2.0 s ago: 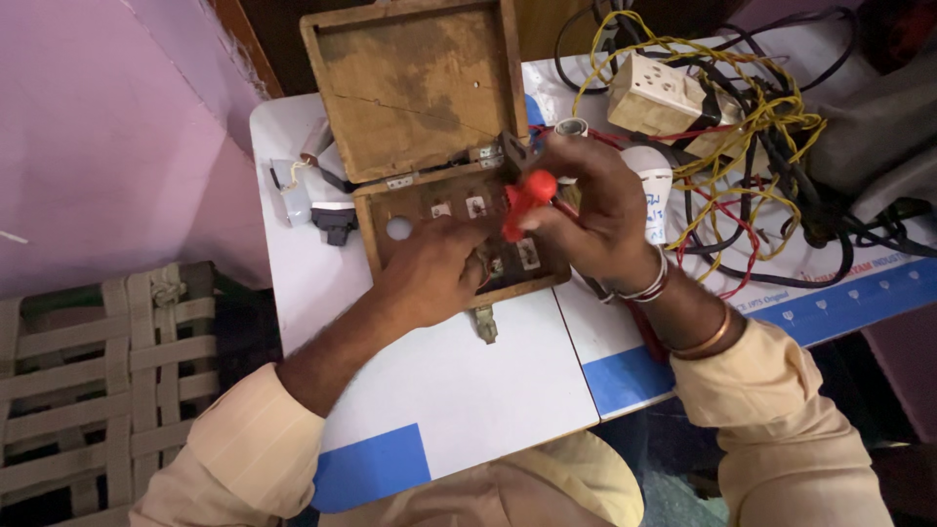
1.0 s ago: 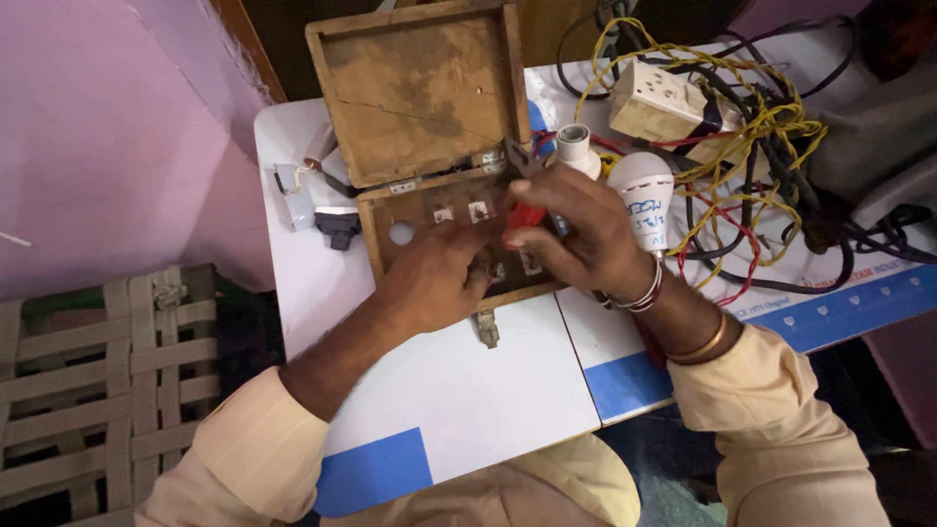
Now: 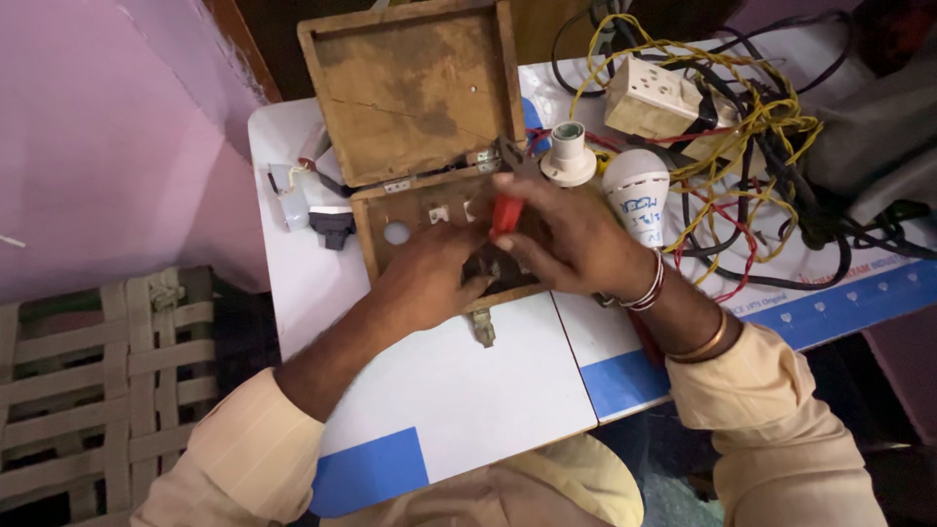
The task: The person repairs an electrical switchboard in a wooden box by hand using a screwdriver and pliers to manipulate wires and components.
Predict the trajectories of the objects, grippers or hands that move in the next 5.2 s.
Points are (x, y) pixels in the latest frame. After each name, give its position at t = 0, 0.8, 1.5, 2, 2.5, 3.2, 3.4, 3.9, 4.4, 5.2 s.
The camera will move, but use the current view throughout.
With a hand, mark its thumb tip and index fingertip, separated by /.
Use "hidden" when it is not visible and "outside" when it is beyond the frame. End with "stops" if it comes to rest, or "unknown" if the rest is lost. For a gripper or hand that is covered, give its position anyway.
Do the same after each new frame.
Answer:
red-handled screwdriver: (504, 222) (515, 212) (523, 209) (520, 222) (520, 222) (521, 230) (522, 236) (515, 243) (510, 234) (515, 242)
right hand: (503, 245)/(497, 179) (506, 235)/(503, 177) (506, 239)/(534, 162) (494, 256)/(524, 179) (494, 249)/(527, 176) (501, 256)/(516, 199) (513, 252)/(528, 189) (521, 258)/(517, 206) (529, 237)/(514, 197) (516, 250)/(509, 199)

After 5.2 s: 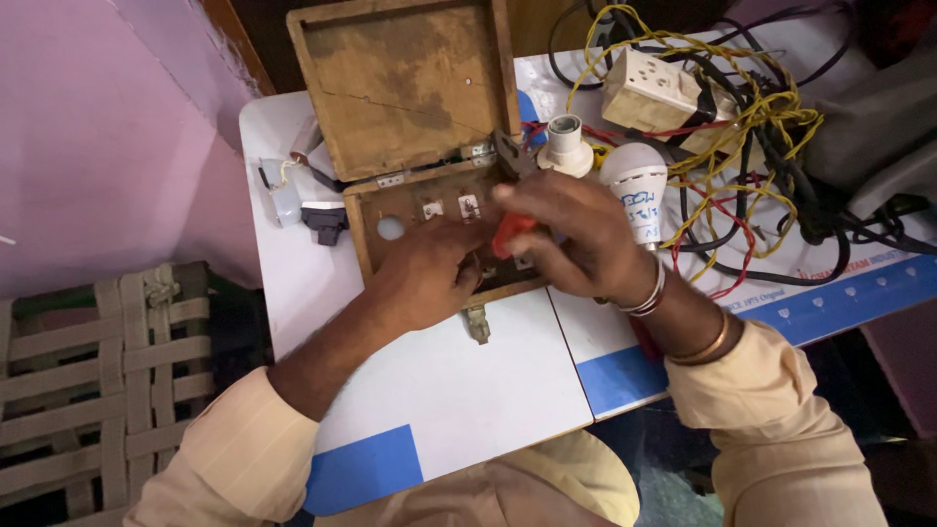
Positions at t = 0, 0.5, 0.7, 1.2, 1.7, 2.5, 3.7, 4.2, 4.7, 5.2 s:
red-handled screwdriver: (509, 234) (507, 227) (509, 229) (509, 225) (695, 125) (642, 144) (581, 180) (528, 203) (528, 206) (572, 184)
left hand: (473, 270)/(493, 233) (477, 273)/(487, 235) (473, 268)/(484, 236) (475, 269)/(490, 222) (502, 263)/(503, 244) (497, 251)/(506, 248) (485, 263)/(483, 252) (471, 264)/(478, 249) (470, 270)/(496, 239) (503, 278)/(517, 250)
right hand: (510, 243)/(503, 190) (501, 253)/(494, 187) (501, 259)/(496, 192) (501, 251)/(500, 185) (720, 101)/(801, 51) (658, 126)/(717, 69) (571, 187)/(613, 124) (520, 221)/(536, 151) (517, 229)/(535, 160) (566, 202)/(584, 135)

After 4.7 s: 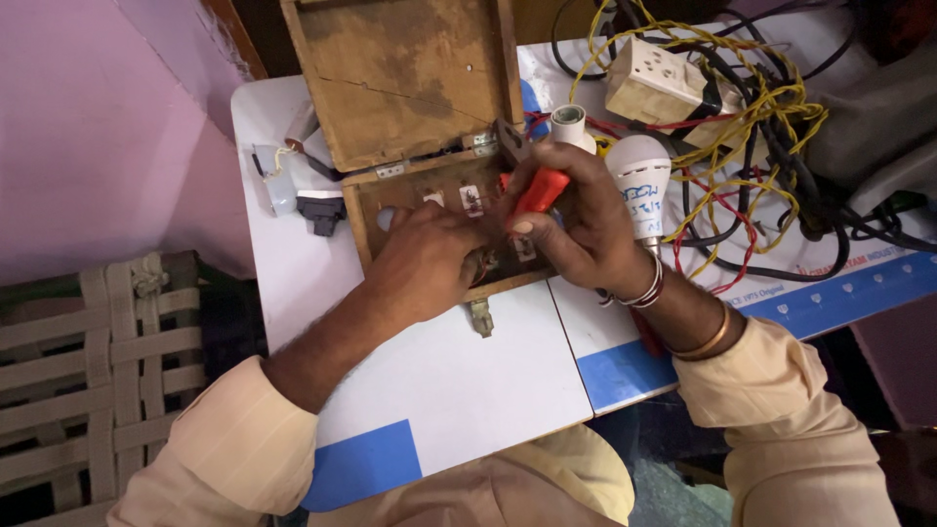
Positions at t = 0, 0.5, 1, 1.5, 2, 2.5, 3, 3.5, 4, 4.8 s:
red-handled screwdriver: (533, 202) (576, 179) (583, 191) (580, 193) (577, 196) (567, 206) (567, 202) (572, 198) (570, 206) (567, 197)
left hand: (470, 266)/(497, 235) (504, 275)/(517, 246) (503, 277)/(521, 251) (502, 276)/(517, 251) (500, 276)/(517, 253) (502, 276)/(520, 252) (509, 298)/(521, 247) (509, 298)/(518, 252) (504, 298)/(518, 255) (529, 264)/(537, 223)
right hand: (521, 224)/(541, 155) (570, 198)/(590, 131) (580, 208)/(595, 140) (578, 211)/(590, 145) (575, 214)/(585, 151) (572, 227)/(564, 160) (551, 230)/(569, 160) (568, 226)/(582, 155) (537, 232)/(560, 155) (570, 204)/(573, 139)

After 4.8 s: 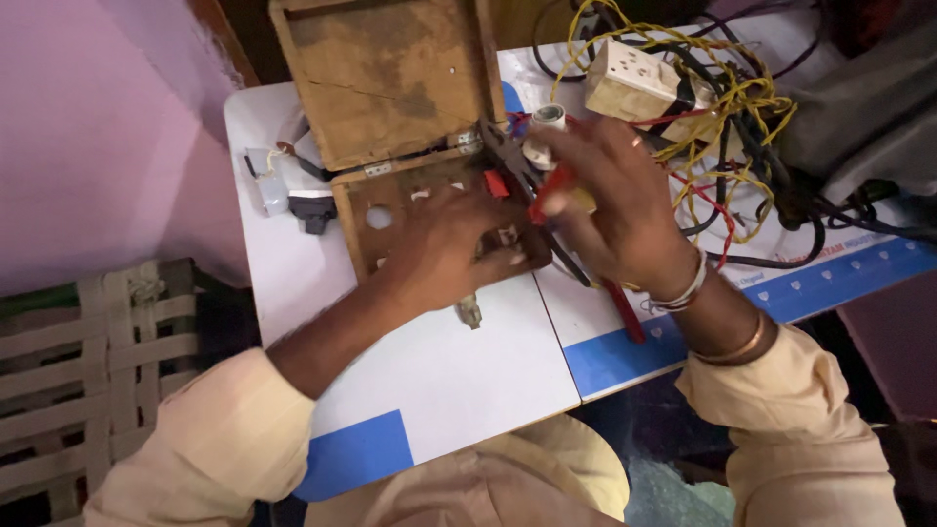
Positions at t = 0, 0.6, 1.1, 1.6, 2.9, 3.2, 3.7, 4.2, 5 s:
red-handled screwdriver: (549, 195) (549, 195) (552, 194) (551, 205) (477, 170) (473, 177) (479, 186) (454, 254) (417, 289)
left hand: (517, 262)/(524, 222) (540, 247)/(539, 190) (545, 235)/(547, 205) (539, 236)/(549, 205) (489, 200)/(483, 165) (499, 200)/(491, 178) (476, 204)/(482, 178) (463, 286)/(453, 238) (424, 320)/(417, 274)
right hand: (552, 201)/(552, 138) (534, 221)/(540, 171) (534, 217)/(544, 177) (545, 221)/(541, 170) (527, 238)/(512, 219) (517, 227)/(508, 205) (513, 233)/(523, 229) (544, 205)/(549, 196) (519, 238)/(507, 232)

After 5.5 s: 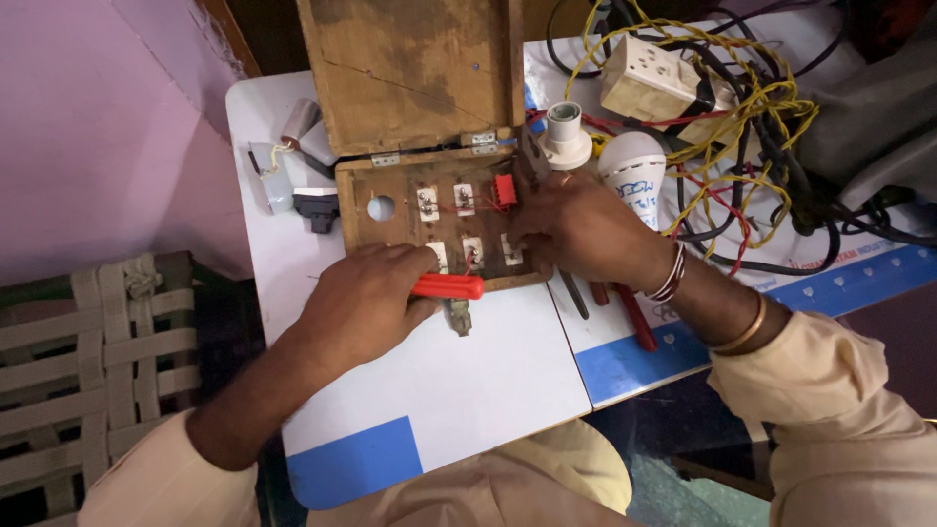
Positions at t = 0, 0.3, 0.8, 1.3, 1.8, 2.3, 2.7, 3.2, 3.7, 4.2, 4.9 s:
right hand: (528, 251)/(514, 235) (540, 252)/(516, 236) (539, 252)/(500, 226) (537, 259)/(508, 232) (518, 250)/(496, 224) (527, 247)/(506, 222) stops

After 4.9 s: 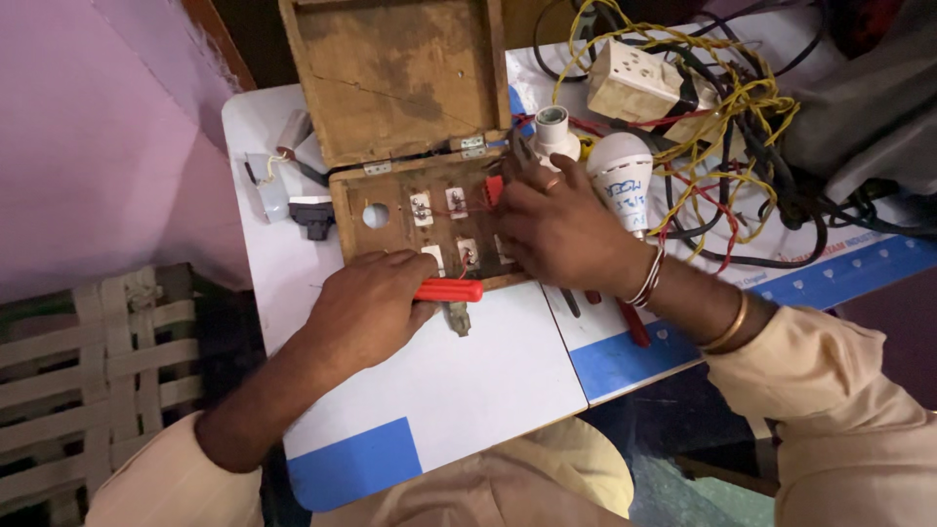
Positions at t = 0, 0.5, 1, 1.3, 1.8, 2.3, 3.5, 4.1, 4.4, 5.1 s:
red-handled screwdriver: (425, 290) (424, 288) (424, 289) (425, 289) (424, 289) (423, 292) (543, 179) (549, 173) (549, 174) (545, 189)
left hand: (434, 308)/(423, 281) (433, 306)/(422, 283) (437, 305)/(423, 283) (437, 305)/(425, 282) (436, 304)/(424, 283) (439, 310)/(428, 281) (517, 237)/(525, 214) (508, 243)/(514, 225) (518, 237)/(513, 229) (509, 246)/(518, 231)
right hand: (511, 250)/(499, 230) (512, 247)/(508, 228) (509, 247)/(505, 230) (513, 248)/(503, 229) (512, 244)/(505, 226) (515, 235)/(497, 224) (539, 173)/(558, 125) (535, 168)/(565, 120) (535, 170)/(566, 121) (536, 183)/(532, 135)

